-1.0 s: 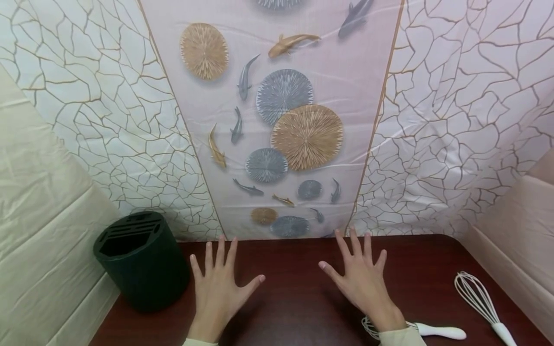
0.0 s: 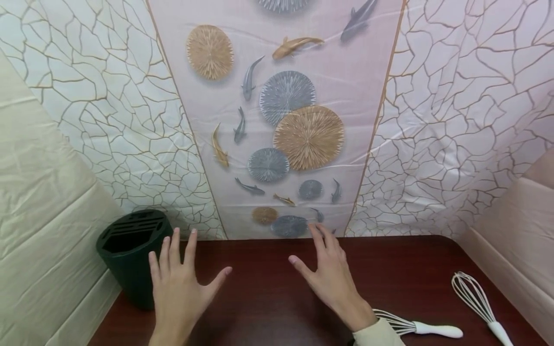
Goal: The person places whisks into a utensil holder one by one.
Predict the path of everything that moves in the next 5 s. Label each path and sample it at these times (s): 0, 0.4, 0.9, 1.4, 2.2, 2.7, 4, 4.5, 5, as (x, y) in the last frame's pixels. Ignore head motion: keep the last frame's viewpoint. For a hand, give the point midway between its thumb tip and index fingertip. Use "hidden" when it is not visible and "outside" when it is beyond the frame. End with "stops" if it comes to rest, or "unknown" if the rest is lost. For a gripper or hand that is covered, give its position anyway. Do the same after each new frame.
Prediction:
dark green utensil holder: (138, 257) (138, 257) (138, 257) (138, 257) (138, 257) (145, 262) (158, 267) (165, 269) (174, 269)
left hand: (219, 248) (195, 249) (155, 249) (109, 248) (102, 242) (110, 235) (132, 235) (139, 236) (147, 236)
right hand: (304, 238) (284, 244) (259, 254) (242, 267) (206, 268) (181, 255) (184, 250) (192, 251) (201, 252)

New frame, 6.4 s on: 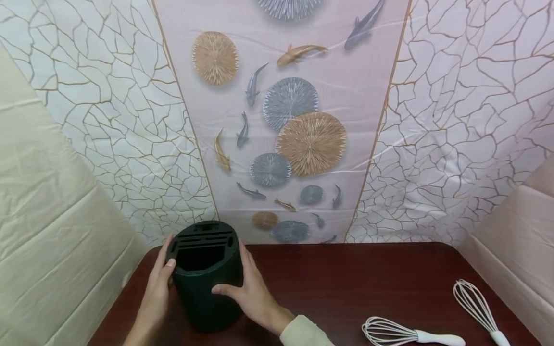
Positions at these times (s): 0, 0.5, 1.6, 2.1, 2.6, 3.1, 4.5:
dark green utensil holder: (207, 275) (220, 275) (238, 271) (247, 270) (261, 270) (273, 268) (299, 265)
left hand: (180, 240) (192, 240) (213, 237) (223, 237) (238, 236) (251, 235) (280, 231)

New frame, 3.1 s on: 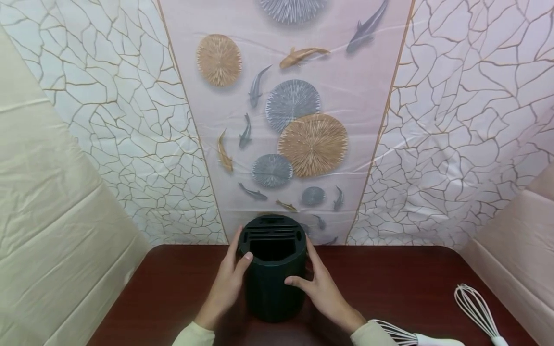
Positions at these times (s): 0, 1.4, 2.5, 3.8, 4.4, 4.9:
dark green utensil holder: (274, 268) (301, 265) stops
white whisk: (413, 338) (413, 338) (413, 338) (413, 338) (406, 336) (393, 326)
left hand: (252, 235) (281, 231) (292, 236) stops
right hand: (301, 250) (328, 249) (330, 249) (403, 310) (401, 334) unknown

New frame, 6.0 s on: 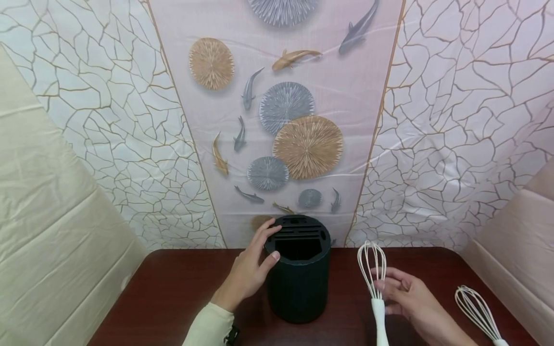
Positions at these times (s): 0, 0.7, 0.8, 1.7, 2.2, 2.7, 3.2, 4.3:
white whisk: (377, 296) (366, 269) (364, 265) (350, 229) (341, 215) (335, 220) (319, 235) (312, 246)
right hand: (377, 277) (376, 243) (376, 238) (367, 204) (365, 191) (354, 199) (332, 214) (314, 232)

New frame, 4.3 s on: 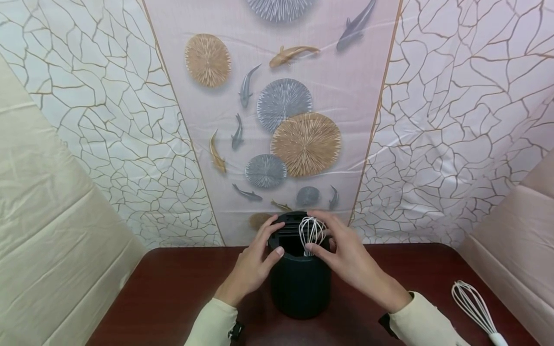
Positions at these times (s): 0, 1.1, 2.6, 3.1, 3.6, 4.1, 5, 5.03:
white whisk: (310, 244) (315, 229) (291, 242) stops
right hand: (312, 229) (324, 206) (292, 230) (290, 235) (290, 235) (291, 230) (325, 237) (325, 237)

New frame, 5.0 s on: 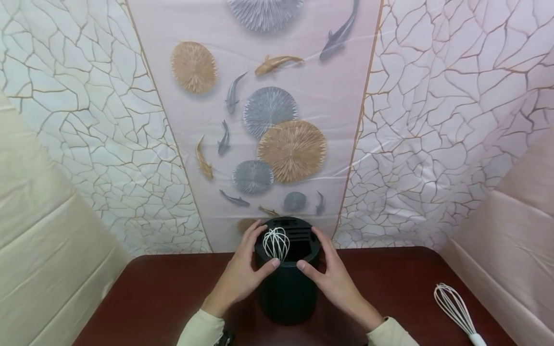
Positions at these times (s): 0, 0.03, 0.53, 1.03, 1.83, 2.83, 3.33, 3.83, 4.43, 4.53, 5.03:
white whisk: (470, 328) (470, 328) (470, 328) (470, 328) (470, 328) hidden hidden hidden (428, 307) (425, 306) (417, 300)
right hand: (312, 241) (311, 241) (313, 242) (358, 251) (446, 277) unknown

